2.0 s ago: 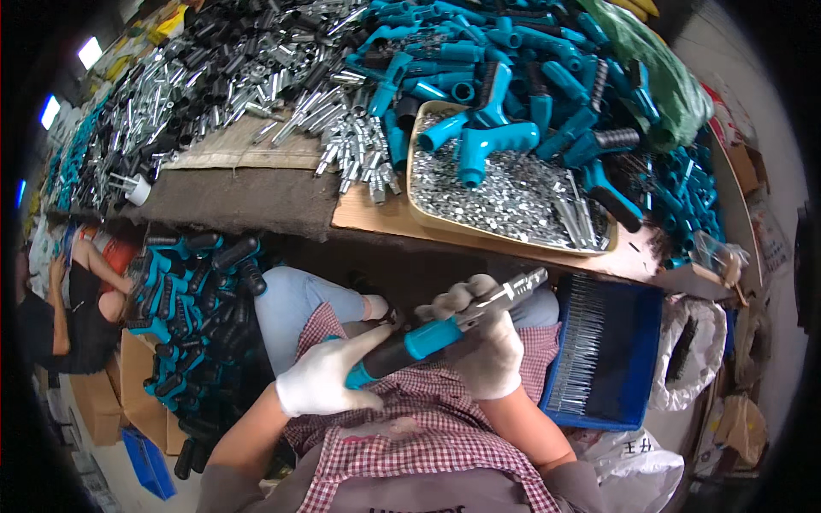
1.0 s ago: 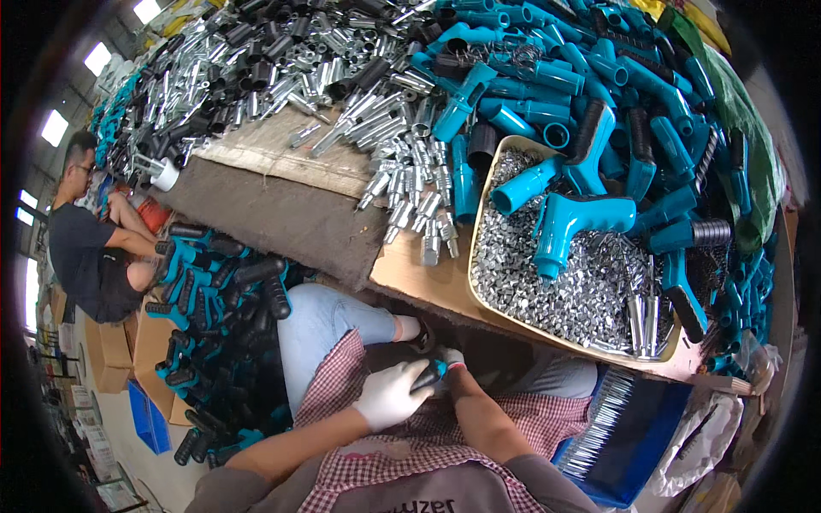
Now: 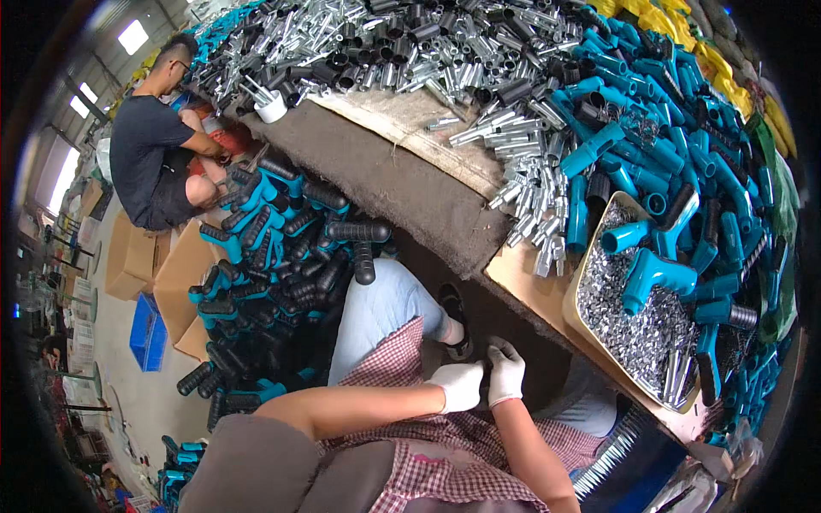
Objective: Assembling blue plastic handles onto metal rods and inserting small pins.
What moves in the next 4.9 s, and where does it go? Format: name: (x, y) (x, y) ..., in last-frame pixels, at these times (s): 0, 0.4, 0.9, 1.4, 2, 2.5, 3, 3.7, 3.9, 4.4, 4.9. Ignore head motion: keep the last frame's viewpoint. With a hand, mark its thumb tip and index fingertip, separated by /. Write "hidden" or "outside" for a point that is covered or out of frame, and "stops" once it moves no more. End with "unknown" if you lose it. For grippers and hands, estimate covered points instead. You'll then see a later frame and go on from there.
teal and black pistol-grip tool with metal tip: (485, 381) (480, 373) (479, 374) (467, 365) (473, 361) (478, 366) (469, 362) (468, 357) (468, 357) (472, 363) (479, 368)
left hand: (481, 387)/(480, 377) (475, 388)/(472, 372) (468, 373)/(481, 369) (462, 380)/(460, 371) (473, 377)/(470, 371) (468, 382)/(464, 370) (466, 387)/(463, 375) (466, 381)/(464, 372) (470, 380)/(471, 364) (473, 381)/(472, 366) (473, 384)/(479, 365)
right hand: (488, 349)/(485, 340) (497, 339)/(487, 335) (461, 309)/(452, 315) (474, 344)/(471, 338) (484, 342)/(484, 337) (482, 344)/(478, 337) (477, 346)/(474, 336) (481, 340)/(480, 332) (478, 336)/(480, 333) (483, 337)/(482, 332) (496, 338)/(491, 336)

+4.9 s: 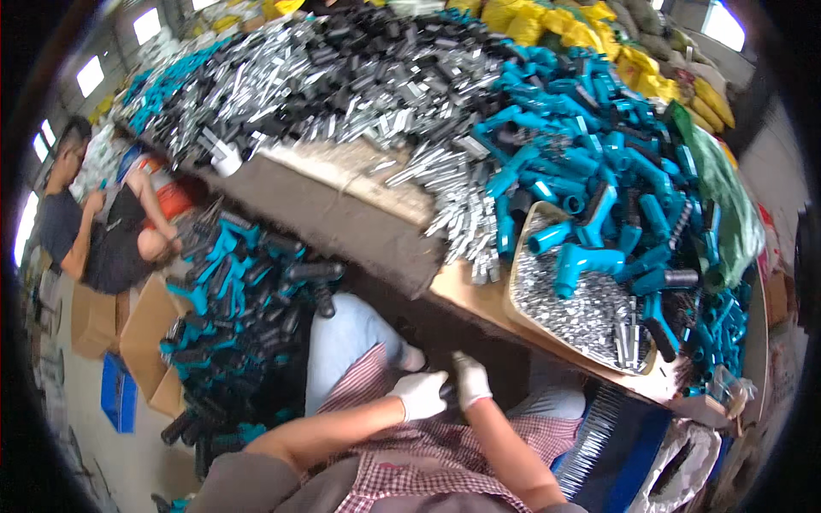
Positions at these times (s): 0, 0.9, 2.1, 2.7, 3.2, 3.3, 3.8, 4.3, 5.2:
teal and black pistol-grip tool with metal tip: (449, 387) (214, 390) hidden hidden hidden hidden hidden hidden hidden
slotted metal tube assembly: hidden hidden hidden hidden hidden (403, 148) (437, 283) (469, 374) (480, 419)
left hand: (446, 401)/(448, 383) (196, 413)/(197, 373) (390, 167)/(389, 162) (380, 144)/(380, 129) (400, 151)/(392, 143) (413, 164)/(408, 152) (443, 300)/(441, 267) (451, 369)/(455, 353) (474, 431)/(479, 409)
right hand: (461, 358)/(456, 358) (478, 356)/(463, 351) (451, 303)/(451, 290) (444, 304)/(446, 291) (443, 303)/(444, 289) (445, 300)/(447, 286) (474, 313)/(470, 296) (527, 394)/(504, 379) (497, 429)/(497, 416)

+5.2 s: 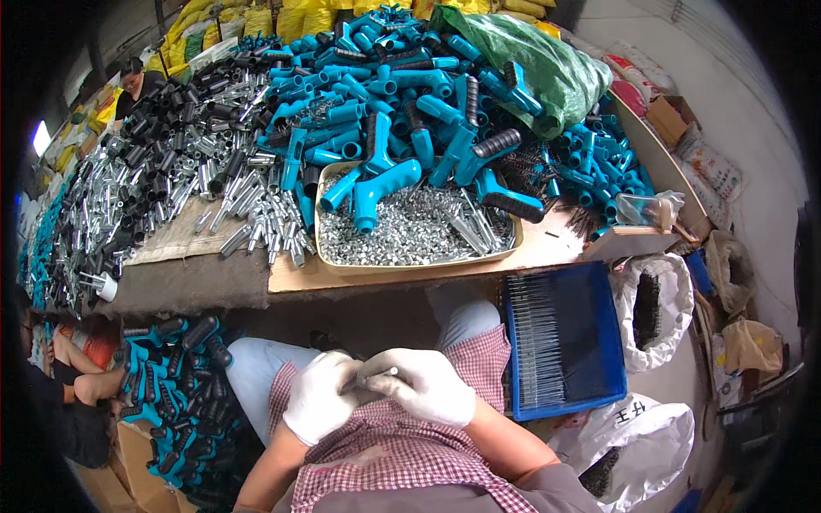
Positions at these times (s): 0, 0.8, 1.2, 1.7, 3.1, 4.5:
slotted metal tube assembly: (363, 380) (340, 382) (330, 366) (323, 363) (357, 276) (325, 308)
dark coil springs: hidden hidden (455, 168) (452, 171) (357, 328) (360, 308)
left hand: (375, 392)/(362, 372) (342, 388)/(335, 363) (319, 369)/(313, 348) (309, 355)/(307, 340) (372, 306)/(366, 295) (356, 317)/(349, 296)
right hand: (373, 380)/(369, 369) (452, 179)/(452, 161) (468, 175)/(477, 155) (471, 177)/(479, 163) (421, 281)/(410, 271) (364, 324)/(346, 296)

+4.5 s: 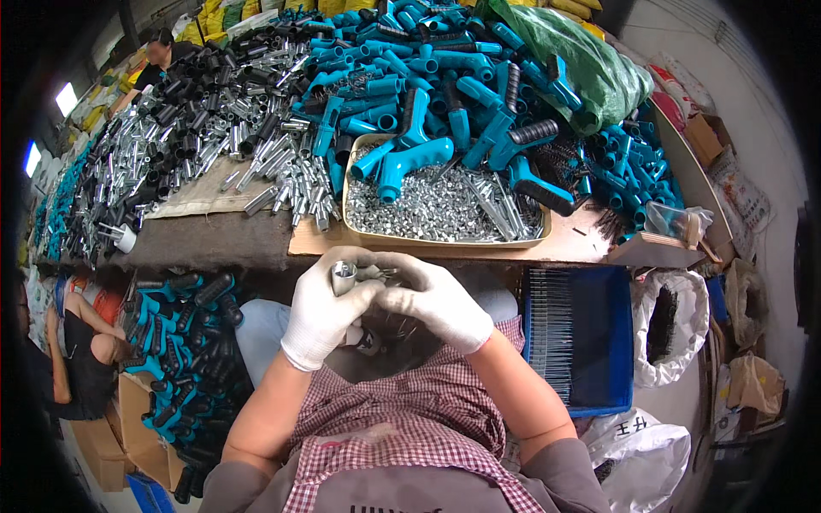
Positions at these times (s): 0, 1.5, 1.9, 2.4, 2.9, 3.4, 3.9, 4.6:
slotted metal tube assembly: (345, 273) (342, 275) (366, 352) (389, 385) (383, 372) (389, 357) (392, 366) (360, 336)
dark coil springs: (381, 277) (384, 319) hidden hidden hidden (410, 344) (417, 350) (383, 308)
left hand: (375, 286)/(371, 264) (311, 236)/(311, 215) (362, 363)/(369, 337) (386, 400)/(402, 371) (383, 386)/(383, 363) (383, 375)/(381, 353) (393, 384)/(388, 362) (362, 364)/(355, 333)
right hand: (383, 292)/(368, 264) (397, 312)/(384, 300) (402, 344)/(386, 343) (405, 375)/(392, 374) (547, 299)/(547, 292) (543, 296)/(540, 288) (545, 303)/(545, 299) (401, 359)/(395, 343)

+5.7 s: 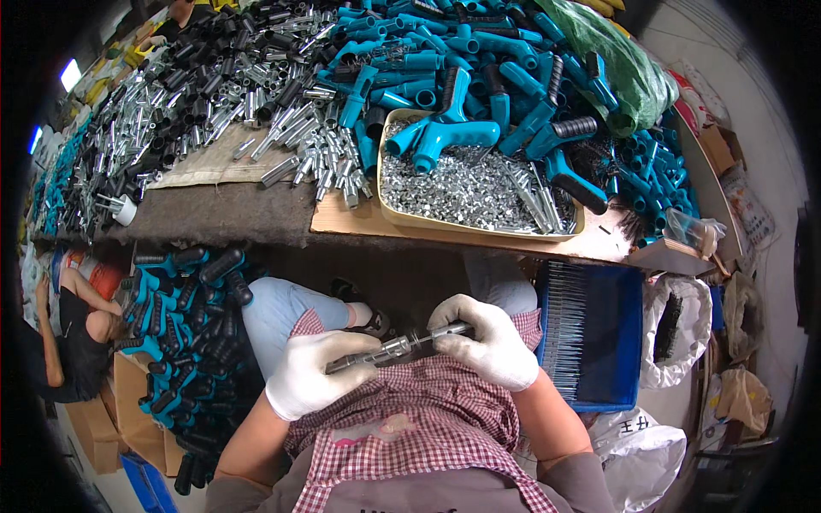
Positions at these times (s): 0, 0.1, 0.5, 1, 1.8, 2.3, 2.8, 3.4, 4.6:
slotted metal tube assembly: (375, 354) (375, 355) (383, 352) (387, 348) (393, 343) (384, 336) (385, 343) (374, 342) (386, 356)
teal plastic sleeve: (407, 136) (407, 136) (407, 136) (407, 136) (407, 136) (407, 136) (407, 136) (425, 97) (455, 337)
thin metal rod: (443, 332) (446, 335) (453, 333) (450, 332) (435, 327) (422, 319) (421, 326) (409, 324) hidden
right hand: (440, 345)/(436, 329) (442, 347)/(439, 331) (449, 342)/(446, 329) (444, 344)/(441, 331) (448, 318)/(416, 320) (465, 269)/(448, 257) (415, 124)/(410, 123) (428, 111)/(430, 99) (469, 348)/(461, 325)

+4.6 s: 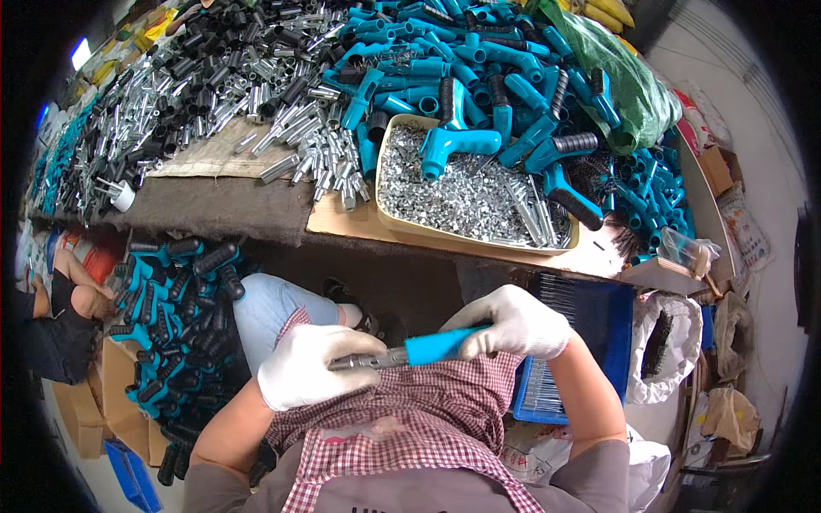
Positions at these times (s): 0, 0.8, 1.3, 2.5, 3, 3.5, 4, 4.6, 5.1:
slotted metal tube assembly: (375, 360) (364, 377) (442, 354) (397, 350) (384, 359) (370, 368) (355, 377) (381, 346) (404, 318)
teal plastic sleeve: (444, 345) (401, 370) (440, 357) (384, 355) (383, 368) (395, 371) (406, 369) (410, 356) (399, 317)
left hand: (374, 376)/(375, 343) (399, 398)/(404, 355) (425, 386)/(433, 345) (378, 374)/(377, 345) (387, 384)/(384, 356) (389, 393)/(399, 357) (379, 394)/(389, 358) (393, 384)/(403, 340) (376, 345)/(385, 304)
right hand: (456, 357)/(450, 334) (417, 375)/(402, 344) (544, 241)/(545, 235) (420, 350)/(416, 341) (403, 366)/(400, 349) (403, 386)/(403, 362) (416, 378)/(421, 367) (404, 371)/(413, 345) (478, 214)/(483, 207)

